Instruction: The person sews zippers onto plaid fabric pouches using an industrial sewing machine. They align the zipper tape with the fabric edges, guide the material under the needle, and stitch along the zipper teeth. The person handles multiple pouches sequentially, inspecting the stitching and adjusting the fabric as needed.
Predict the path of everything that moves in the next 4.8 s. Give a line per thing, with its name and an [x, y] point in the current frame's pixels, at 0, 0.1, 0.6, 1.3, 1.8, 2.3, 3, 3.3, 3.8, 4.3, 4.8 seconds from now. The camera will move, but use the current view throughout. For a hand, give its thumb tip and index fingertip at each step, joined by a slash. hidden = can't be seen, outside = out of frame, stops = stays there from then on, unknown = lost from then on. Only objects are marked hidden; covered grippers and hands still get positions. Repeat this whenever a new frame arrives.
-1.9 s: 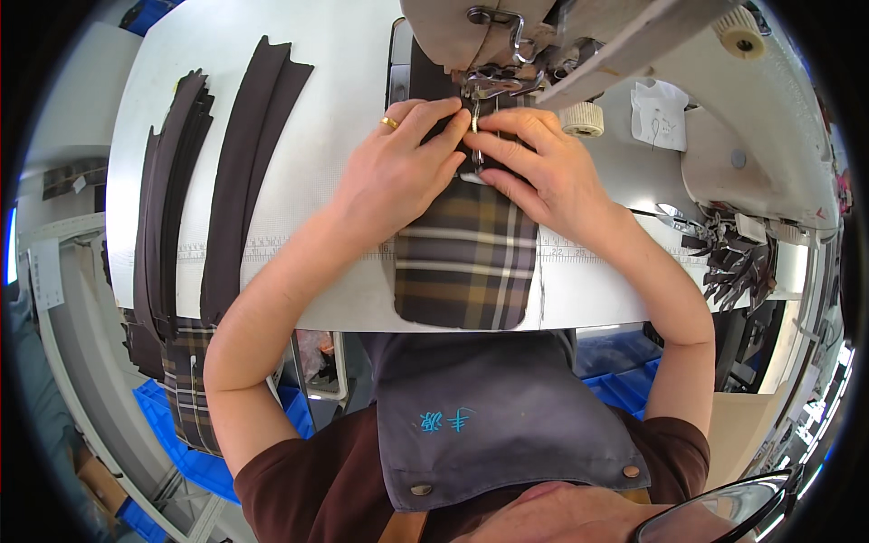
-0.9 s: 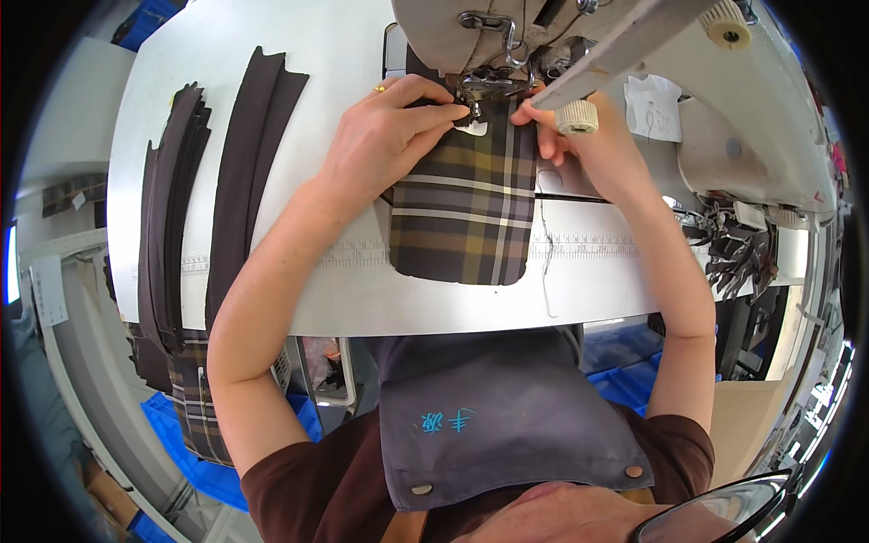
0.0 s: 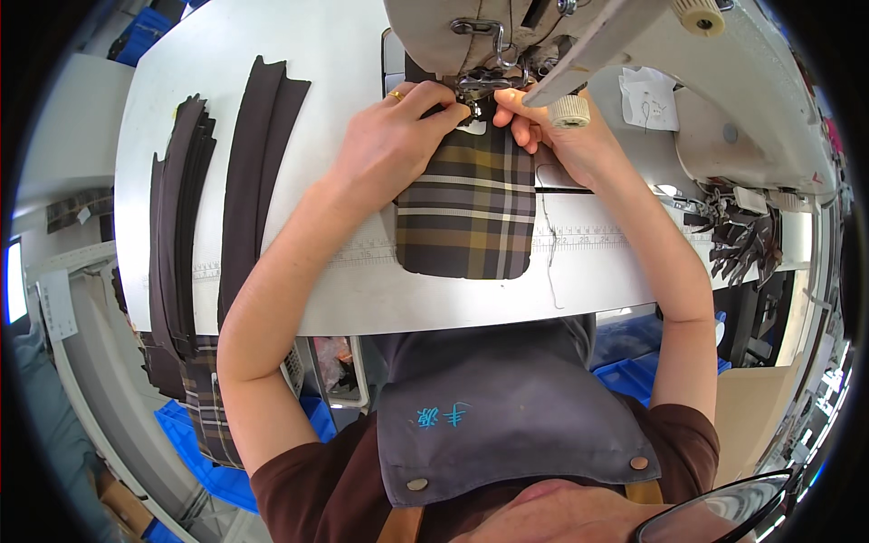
left hand: [432, 128]/[460, 109] [433, 128]/[462, 110] [440, 121]/[452, 107] [446, 109]/[444, 101] [444, 105]/[446, 97] [442, 101]/[443, 95] [443, 106]/[446, 102] [438, 123]/[451, 114] [421, 127]/[449, 116] [428, 125]/[451, 119] [427, 112]/[449, 103]
right hand: [503, 99]/[495, 109] [503, 97]/[496, 104] [492, 125]/[481, 108] [479, 232]/[466, 177] [480, 222]/[465, 199] [453, 246]/[425, 159] [456, 249]/[429, 160] [495, 130]/[474, 105] [513, 133]/[469, 118] [517, 134]/[472, 120] [509, 125]/[477, 107]

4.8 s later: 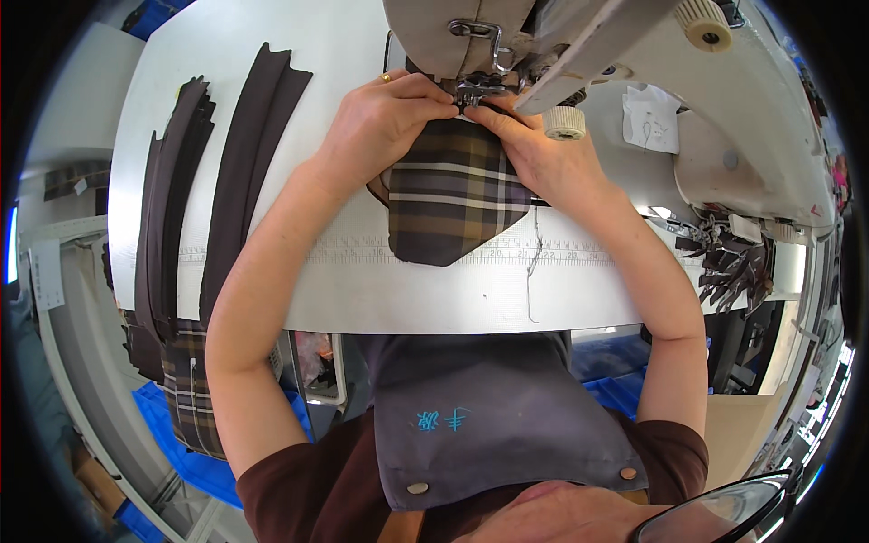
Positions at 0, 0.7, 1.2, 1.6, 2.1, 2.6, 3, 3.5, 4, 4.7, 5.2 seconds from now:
plaid fabric pouch panel with zipper: [459, 130] [462, 123] [460, 125] [461, 124] [454, 117] [450, 113] [300, 43] [398, 247] [452, 223] [457, 246] [462, 224]
left hand: [425, 115]/[448, 107] [421, 112]/[447, 105] [419, 111]/[443, 104] [419, 112]/[444, 107] [382, 6]/outside [388, 3]/outside outside [399, 474]/[441, 422] [455, 333]/[488, 268] [414, 192]/[432, 176] [426, 149]/[441, 112]
right hand: [507, 134]/[476, 113] [635, 196]/[633, 171] unknown

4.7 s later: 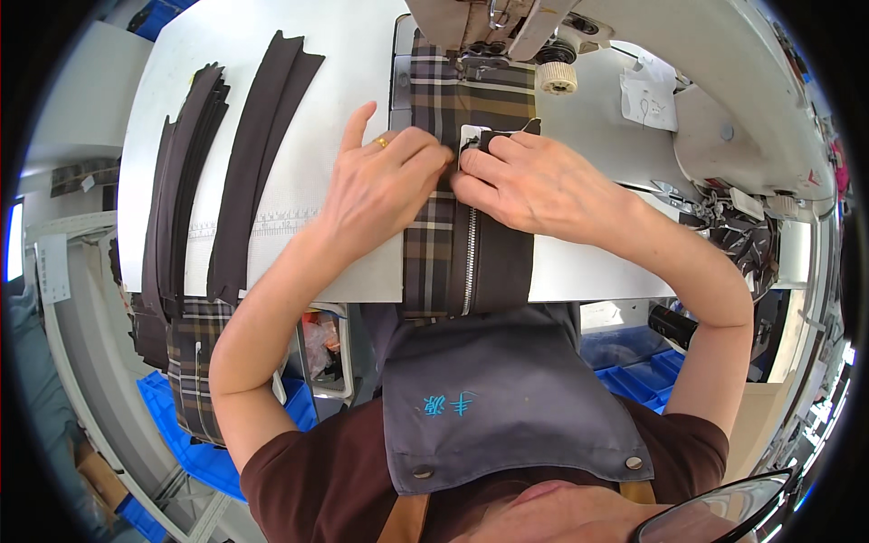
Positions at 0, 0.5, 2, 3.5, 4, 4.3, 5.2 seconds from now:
plaid fabric pouch panel with zipper: [464, 217] [469, 197] [474, 190] stops
dark brown fabric strip: [244, 156] [244, 156] [244, 156] [244, 156] [244, 156] [244, 156] [221, 183]
left hand: [422, 166]/[440, 149] [434, 128]/[448, 93] [451, 132]/[454, 106] [451, 140]/[461, 116] [447, 137]/[457, 110] [450, 127]/[460, 106] [255, 127]/[247, 131]
right hand: [488, 195]/[489, 184] [503, 173]/[492, 155] [506, 136]/[494, 117] [481, 160]/[474, 121] [479, 160]/[474, 121] [484, 161]/[474, 123] [490, 156]/[476, 120]

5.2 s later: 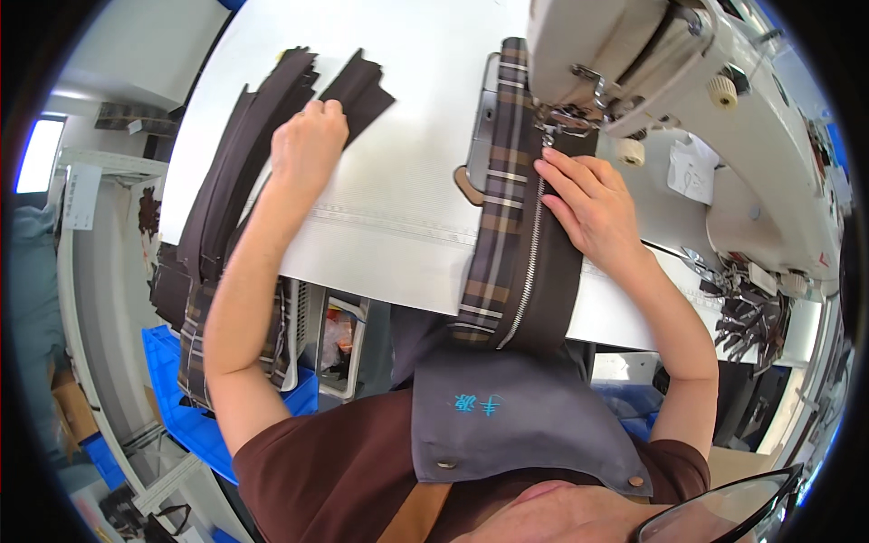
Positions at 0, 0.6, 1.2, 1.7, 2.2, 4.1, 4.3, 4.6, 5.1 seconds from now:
dark brown fabric strip: [292, 163] [403, 263] [429, 279] [496, 225] stops
left hand: [333, 120]/[325, 121] [390, 288]/[406, 260] [401, 283]/[440, 255] [489, 174]/[528, 152] [493, 165]/[523, 150] [497, 179]/[534, 153] [496, 181]/[536, 152] [497, 180]/[536, 150] [502, 189]/[530, 151]

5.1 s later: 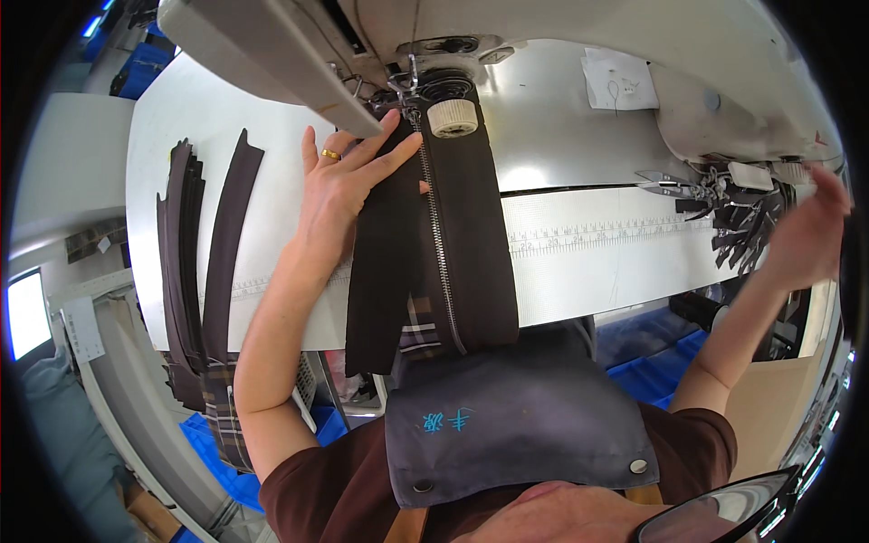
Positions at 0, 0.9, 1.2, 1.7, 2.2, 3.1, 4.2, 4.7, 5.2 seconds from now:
dark brown fabric strip: [387, 244] [395, 243] [395, 242] [397, 245] [399, 242] [401, 236] [418, 249] [416, 249] [406, 283]
left hand: [406, 190]/[415, 138] [387, 179]/[418, 136] [374, 177]/[422, 135] [379, 177]/[423, 149] [379, 186]/[425, 148] [373, 172]/[420, 133] [412, 332]/[428, 312] [414, 334]/[426, 313] [385, 302]/[413, 266]
right hand: [762, 171]/[755, 119] [441, 98]/[435, 105] [440, 94]/[441, 98] [432, 120]/[437, 110] [432, 123]/[438, 109] [473, 122]/[428, 103] [532, 312]/[472, 306] [479, 310]/[457, 285] [481, 336]/[454, 313]

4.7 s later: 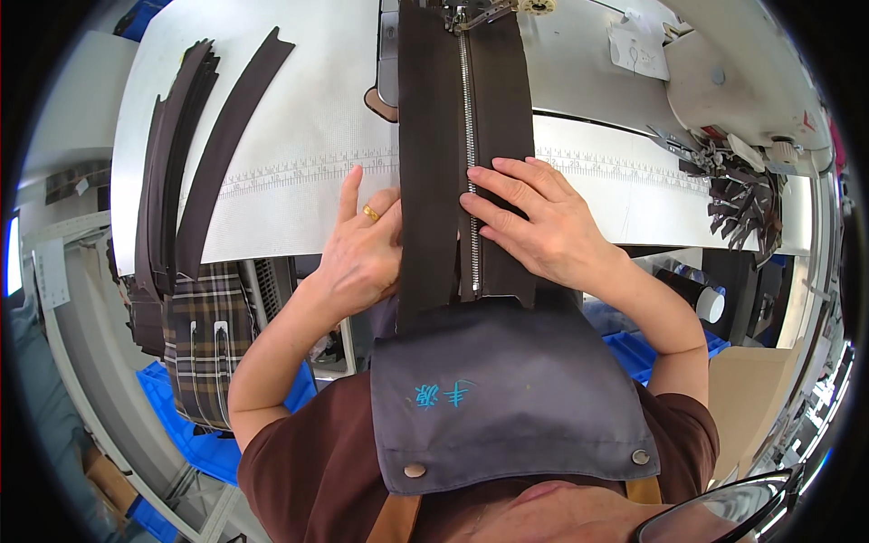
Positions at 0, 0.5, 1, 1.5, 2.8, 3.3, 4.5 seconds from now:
plaid fabric pouch panel with zipper: [468, 160] [470, 162] [469, 161] [469, 158] [470, 137] [468, 117] [464, 86]
dark brown fabric strip: [430, 166] [435, 170] [432, 164] [435, 160] [436, 140] [432, 119] [422, 33]
left hand: [414, 258]/[432, 233] [406, 191]/[447, 151] [420, 213]/[448, 191] [421, 215]/[450, 194] [447, 101]/[453, 64] [446, 106]/[452, 60] [443, 89]/[452, 60]
right hand: [490, 233]/[474, 200] [488, 263]/[468, 228] [490, 272]/[471, 239] [492, 274]/[473, 238] [493, 260]/[469, 220] [501, 235]/[471, 207] [499, 101]/[463, 81]

